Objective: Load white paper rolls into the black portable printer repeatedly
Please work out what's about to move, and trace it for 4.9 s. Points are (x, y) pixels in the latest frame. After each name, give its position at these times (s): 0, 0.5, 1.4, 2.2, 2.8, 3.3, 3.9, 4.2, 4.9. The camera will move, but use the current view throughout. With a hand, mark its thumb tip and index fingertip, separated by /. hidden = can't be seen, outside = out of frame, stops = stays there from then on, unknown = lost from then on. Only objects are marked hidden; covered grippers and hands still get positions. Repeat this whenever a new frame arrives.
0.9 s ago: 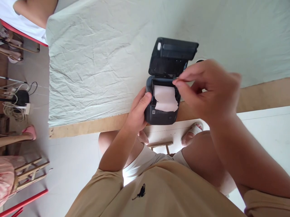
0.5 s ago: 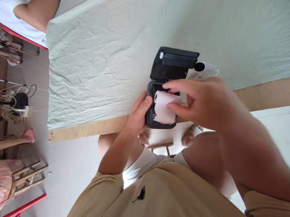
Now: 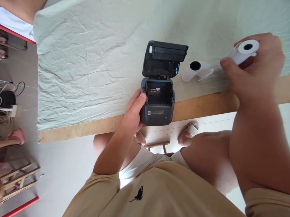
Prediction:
white paper roll with narrow core: (242, 52) (232, 57) stops
white paper roll with wide black core: (193, 71) (190, 71) (160, 89) (160, 100) (159, 109) (159, 109) (159, 109) (160, 98) (176, 86)
left hand: (147, 88)/(153, 91) (143, 88)/(151, 92) (148, 90)/(153, 93) (161, 105)/(146, 79) (154, 93)/(153, 85) (136, 82)/(151, 89) (138, 82)/(153, 91) (149, 89)/(157, 95) (144, 88)/(154, 95)
right hand: (217, 64)/(223, 46) (181, 78)/(185, 58) (166, 87)/(158, 93) (182, 85)/(185, 55) (165, 98)/(162, 79) (171, 97)/(167, 82) (182, 83)/(183, 83) (167, 93)/(163, 93) unknown

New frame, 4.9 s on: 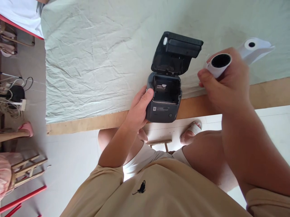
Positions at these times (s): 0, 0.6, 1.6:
white paper roll with narrow core: (251, 49) (251, 49) (231, 61)
white paper roll with wide black core: (183, 83) (199, 71) (199, 71)

